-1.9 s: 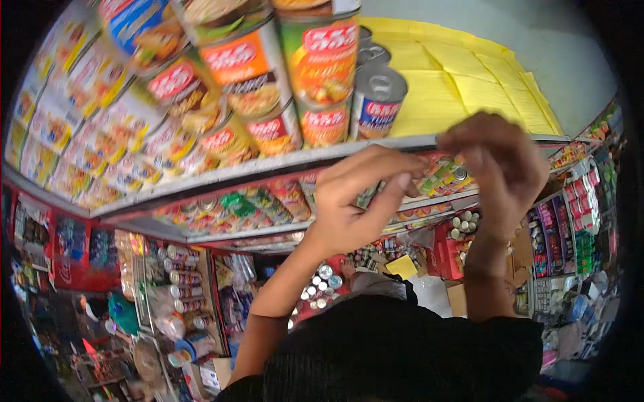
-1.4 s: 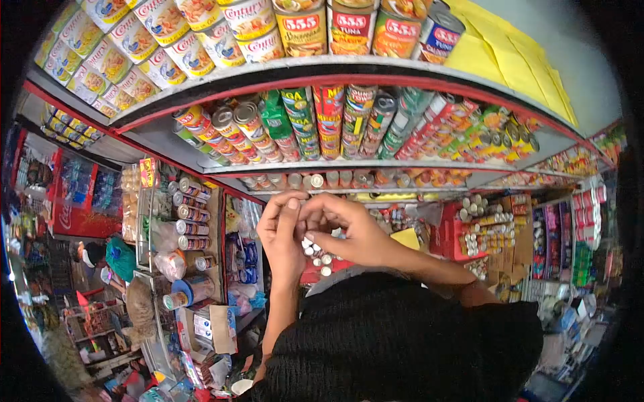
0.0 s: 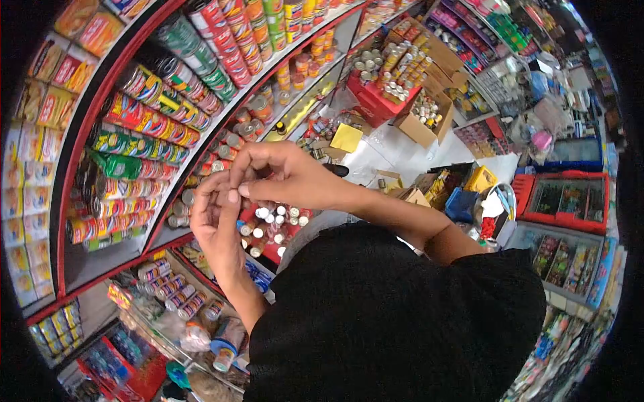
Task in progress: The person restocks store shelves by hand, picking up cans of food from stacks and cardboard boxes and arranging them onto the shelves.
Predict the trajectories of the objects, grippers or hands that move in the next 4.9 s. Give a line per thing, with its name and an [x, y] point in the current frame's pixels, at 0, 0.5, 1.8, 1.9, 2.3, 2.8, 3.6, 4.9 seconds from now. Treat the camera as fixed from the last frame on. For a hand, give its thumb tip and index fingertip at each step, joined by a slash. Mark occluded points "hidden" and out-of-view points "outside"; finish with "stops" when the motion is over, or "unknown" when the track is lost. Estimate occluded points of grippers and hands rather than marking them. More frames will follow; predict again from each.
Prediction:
short stack of blue-and-white cans: hidden hidden hidden hidden hidden hidden [423, 56] [405, 61]
left hand: [231, 193]/[224, 171] [224, 188]/[216, 168] [216, 220]/[216, 208] [214, 228]/[214, 217] [255, 179]/[254, 170] [364, 85]/[361, 83] [422, 72]/[422, 72] [409, 66]/[403, 61]
right hand: [244, 195]/[236, 186] [232, 200]/[225, 188] [225, 219]/[224, 217] [221, 227]/[219, 224] [260, 176]/[257, 176] [366, 84]/[363, 84] [423, 74]/[420, 72] [423, 81]/[421, 82]

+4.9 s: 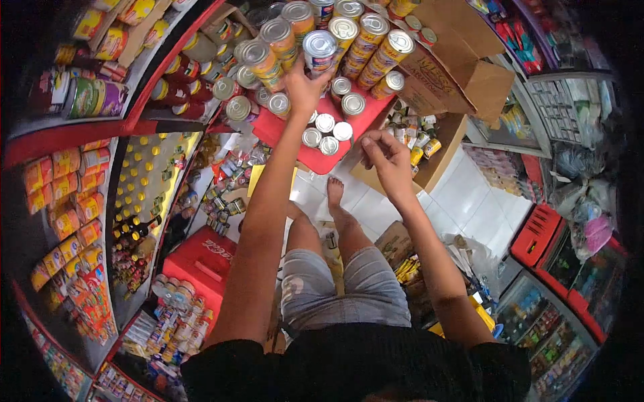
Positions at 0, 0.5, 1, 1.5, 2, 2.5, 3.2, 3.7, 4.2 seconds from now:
short stack of blue-and-white cans: [319, 55] [356, 98] [212, 209] [185, 319] [206, 323] stops
left hand: [333, 70]/[314, 55] [343, 130]/[318, 97] [236, 222]/[197, 219] [194, 314]/[186, 324] [207, 323]/[206, 323] [213, 312]/[216, 317] [168, 280]/[170, 271] [245, 231]/[250, 221] [313, 156]/[318, 150]
right hand: [366, 141]/[361, 142] [358, 105]/[369, 60] [194, 242]/[183, 204] [186, 332]/[170, 327] [207, 332]/[197, 329] [195, 330]/[186, 329] [183, 291]/[176, 280] [254, 244]/[250, 231] [329, 174]/[320, 159]

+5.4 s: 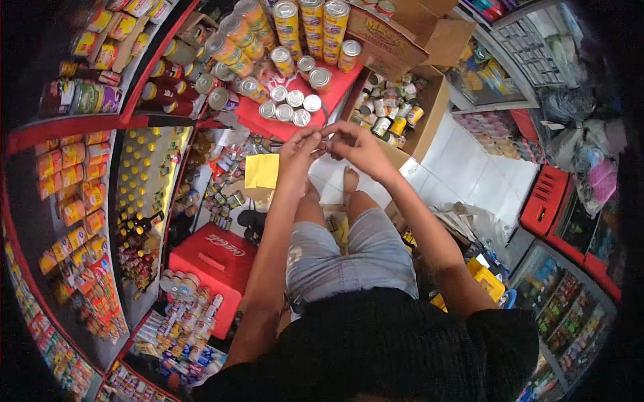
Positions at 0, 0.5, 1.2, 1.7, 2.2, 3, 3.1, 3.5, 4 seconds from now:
left hand: [316, 136]/[319, 130] [325, 165]/[328, 157] [317, 180]/[321, 172] [315, 191]/[317, 183] [308, 190]/[310, 183] [304, 183]/[306, 177] [302, 184]/[305, 178] [265, 153]/[269, 149] [208, 82]/[214, 80]
right hand: [332, 147]/[322, 136] [341, 178]/[333, 167] [335, 191]/[327, 183] [328, 202]/[321, 192] [324, 200]/[315, 192] [322, 193]/[313, 185] [317, 194]/[309, 185] [280, 160]/[270, 152] [258, 66]/[258, 61]

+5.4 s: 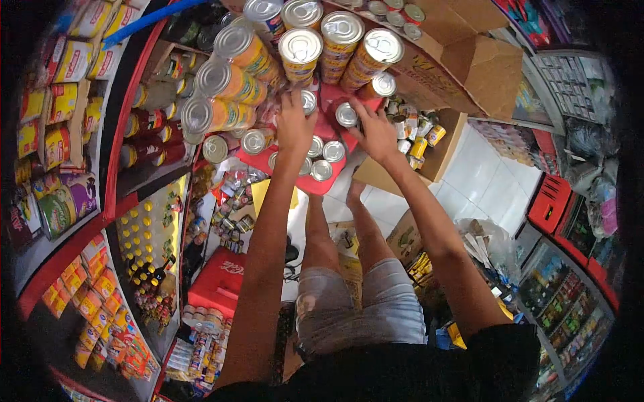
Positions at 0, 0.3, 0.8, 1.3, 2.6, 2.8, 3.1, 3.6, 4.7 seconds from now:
pair of orange and yellow cans: [345, 113] [374, 127] [446, 151] [455, 29] [431, 40] stops
short stack of small yellow cans: [305, 103] [299, 102] [294, 95] [287, 99] [345, 100] [345, 94] stops
tall stack of yellow pull-tab cans: [301, 56] [301, 56] [301, 56] [301, 56] [301, 56] [301, 56] [301, 56] [296, 59] [247, 108]
left hand: [313, 110]/[298, 83] [312, 108]/[292, 87] [309, 96]/[284, 77] [305, 101]/[284, 90] [354, 109]/[341, 96] [353, 104]/[338, 90] [351, 105]/[330, 87] [314, 84]/[290, 82] unknown
right hand: [353, 130]/[355, 100] [384, 148]/[387, 113] [457, 179]/[482, 133] [456, 20]/[466, 13] [428, 33]/[433, 21] [463, 28]/[465, 17] [479, 90]/[473, 75] [295, 65]/[274, 47] [263, 122]/[241, 106]

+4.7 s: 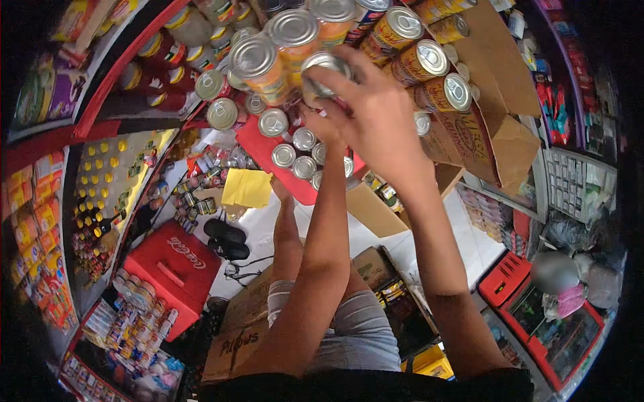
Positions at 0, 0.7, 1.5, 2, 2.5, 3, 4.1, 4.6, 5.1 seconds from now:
tall stack of yellow pull-tab cans: [324, 80] [346, 72] [366, 69] [342, 78] [328, 83] [325, 83] [313, 93] [319, 91] [319, 91]
tall stack of yellow pull-tab cans: [390, 36] [390, 36] [390, 36] [390, 36] [390, 36] [390, 36] [390, 36] [387, 40] [373, 46]
right hand: [329, 103]/[320, 74] [330, 111]/[325, 77] [340, 103]/[348, 71] [339, 109]/[335, 72] [344, 117]/[350, 85] [322, 107]/[316, 97] [371, 105]/[367, 88] [423, 47]/[420, 14] [417, 38]/[415, 15]

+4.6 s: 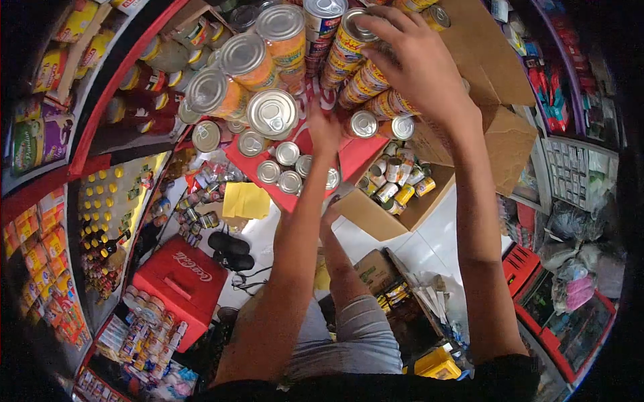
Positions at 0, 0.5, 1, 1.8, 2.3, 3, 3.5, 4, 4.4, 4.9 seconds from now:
tall stack of yellow pull-tab cans: [347, 46] [345, 51] [327, 82] [297, 95] [285, 97] [301, 82] stops
tall stack of dark blue cans: [323, 28] [323, 28] [323, 28] [323, 28] [323, 28] [323, 28] [321, 28] [309, 42] [311, 41] [316, 25]
left hand: [333, 110]/[320, 92] [341, 88]/[322, 69] [332, 113]/[318, 101] [334, 96]/[320, 88] [336, 94]/[327, 86] [326, 98]/[325, 92] [337, 89]/[327, 82] [330, 59]/[292, 59] [324, 57]/[312, 47] [347, 56]/[319, 41]
right hand: [378, 50]/[369, 13] [375, 41]/[369, 15] [350, 88]/[337, 66] [328, 112]/[310, 64] [326, 110]/[311, 77] [347, 82]/[321, 42] [349, 7]/[346, 7] [356, 7]/[352, 9] [353, 5]/[344, 0] outside

